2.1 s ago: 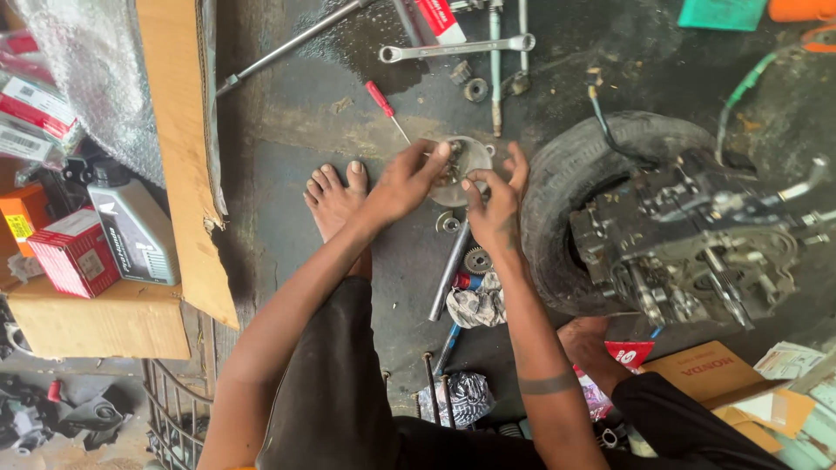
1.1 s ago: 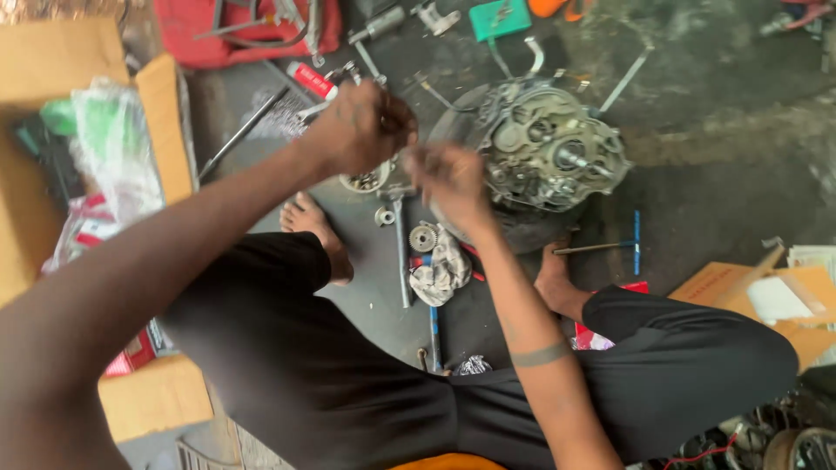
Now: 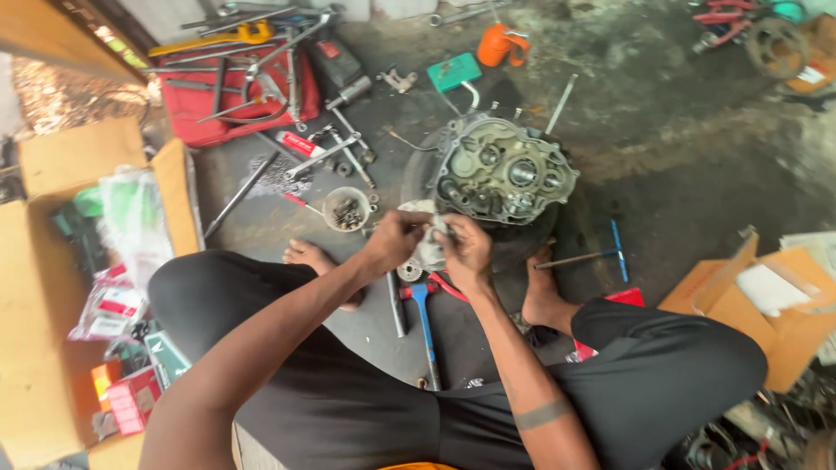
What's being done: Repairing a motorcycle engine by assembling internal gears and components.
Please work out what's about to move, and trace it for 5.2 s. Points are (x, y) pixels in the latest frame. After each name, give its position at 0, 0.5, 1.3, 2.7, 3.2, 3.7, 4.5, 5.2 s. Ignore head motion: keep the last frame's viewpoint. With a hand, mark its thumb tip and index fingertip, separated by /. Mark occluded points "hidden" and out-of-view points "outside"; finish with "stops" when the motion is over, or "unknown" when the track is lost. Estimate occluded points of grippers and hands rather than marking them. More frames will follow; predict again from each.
dirty white rag: (426, 240) (432, 252) (430, 252) (423, 241) (424, 245) (422, 254) (412, 230) (405, 233)
small metal pin: (435, 222) (426, 224) (424, 211) (424, 194) (419, 204) (410, 210) (396, 200) hidden
left hand: (424, 231)/(430, 219) (425, 241)/(420, 223) (404, 227)/(404, 207) (405, 217)/(415, 193) (410, 212)/(414, 205) (407, 221)/(406, 202) (391, 213)/(393, 200) (387, 220)/(381, 210)
right hand: (433, 236)/(438, 220) (438, 215)/(442, 213) (444, 219)/(429, 207) (427, 210)/(429, 195) (434, 207)/(440, 200) (422, 211)/(426, 204) (409, 209)/(416, 192) (398, 216)/(410, 191)

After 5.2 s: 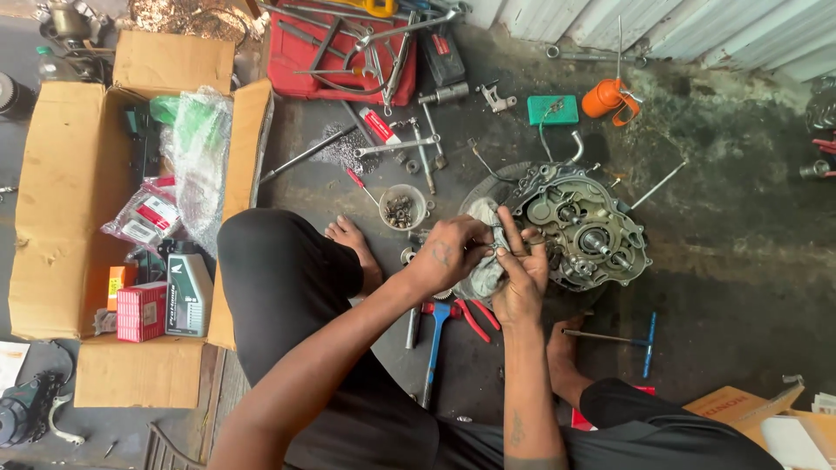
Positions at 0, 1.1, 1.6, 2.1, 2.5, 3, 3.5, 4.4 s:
dirty white rag: (486, 265) hidden hidden (495, 259) (487, 286) (467, 338) stops
small metal pin: hidden hidden hidden hidden hidden (527, 248) (592, 297) (659, 293)
left hand: (488, 252)/(487, 240) (486, 240)/(498, 225) unknown

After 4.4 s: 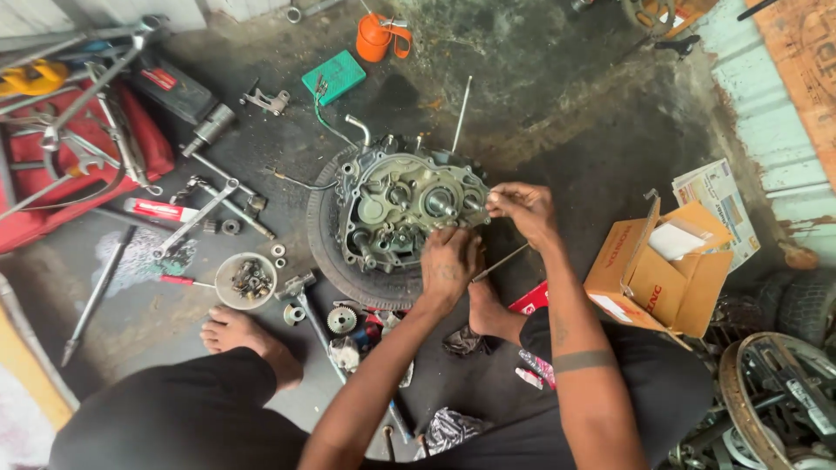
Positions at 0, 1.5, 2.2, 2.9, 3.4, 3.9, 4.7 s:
small metal pin: (490, 204) (472, 211) (477, 214) (475, 213) (475, 212) hidden hidden
left hand: (476, 240)/(472, 233) (481, 218)/(476, 213) (486, 222)/(477, 219) (482, 222)/(472, 209) (484, 221)/(473, 205) (481, 224)/(476, 213) (477, 229)/(474, 226)
right hand: (497, 194)/(494, 190) (478, 206)/(472, 197) (481, 208)/(470, 202) (478, 207)/(468, 200) (479, 207)/(472, 202) (470, 210)/(476, 209) (468, 209)/(475, 210)

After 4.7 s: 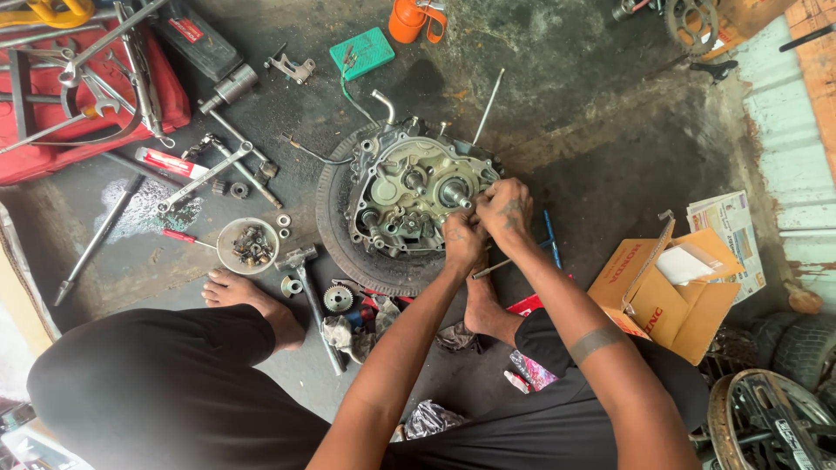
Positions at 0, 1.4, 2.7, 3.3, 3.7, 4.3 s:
left hand: (486, 218)/(483, 215) (497, 215)/(482, 196) (484, 219)/(481, 222) (484, 214)/(474, 222) (485, 215)/(476, 222) (485, 214)/(479, 217)

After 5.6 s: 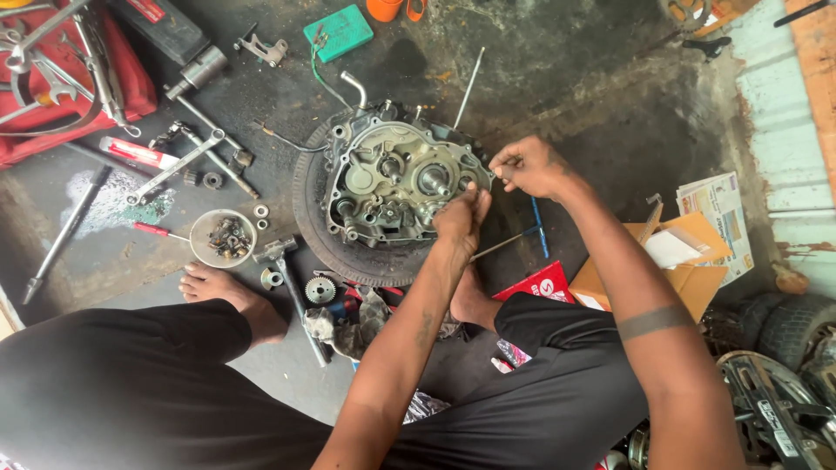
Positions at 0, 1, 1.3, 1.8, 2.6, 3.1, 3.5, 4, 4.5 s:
small metal pin: (495, 174) hidden hidden hidden hidden (528, 126) (522, 123) (507, 156) (494, 184)
left hand: (471, 188)/(477, 188) (474, 189)/(478, 180) (468, 186)/(469, 185) (427, 301)/(434, 288) (425, 329)/(423, 324) (515, 148)/(513, 147) (520, 136)/(523, 122) (505, 164)/(509, 154) (493, 189)/(491, 184)
right hand: (499, 171)/(494, 168) (508, 203)/(507, 197) (515, 201)/(514, 196) (600, 168)/(594, 155) (568, 84)/(564, 75) (546, 122)/(532, 115) (538, 122)/(525, 121) (520, 153)/(509, 147) (498, 182)/(492, 178)

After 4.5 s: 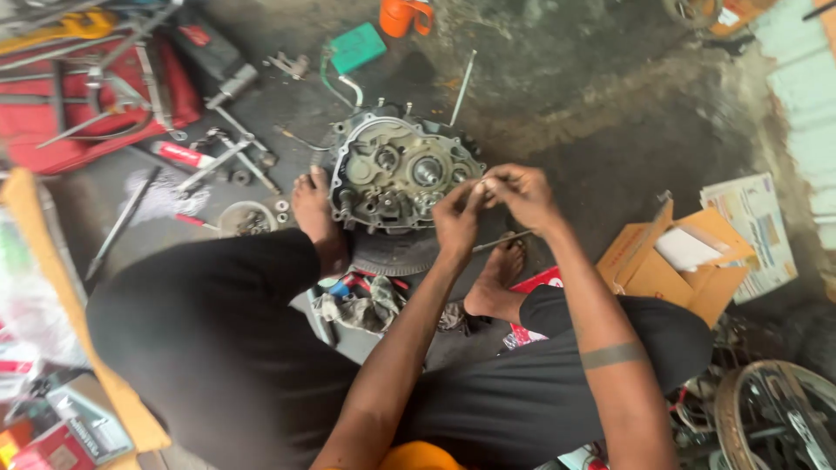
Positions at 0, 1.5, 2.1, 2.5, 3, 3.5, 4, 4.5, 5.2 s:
small metal pin: (485, 183) (460, 180) stops
left hand: (481, 188)/(481, 183) (462, 191)/(457, 172) (462, 191)/(459, 174) (462, 190)/(460, 171) (471, 189)/(463, 170) stops
right hand: (490, 181)/(484, 177) (463, 173)/(464, 167) (468, 174)/(465, 169) (469, 189)/(464, 167) stops

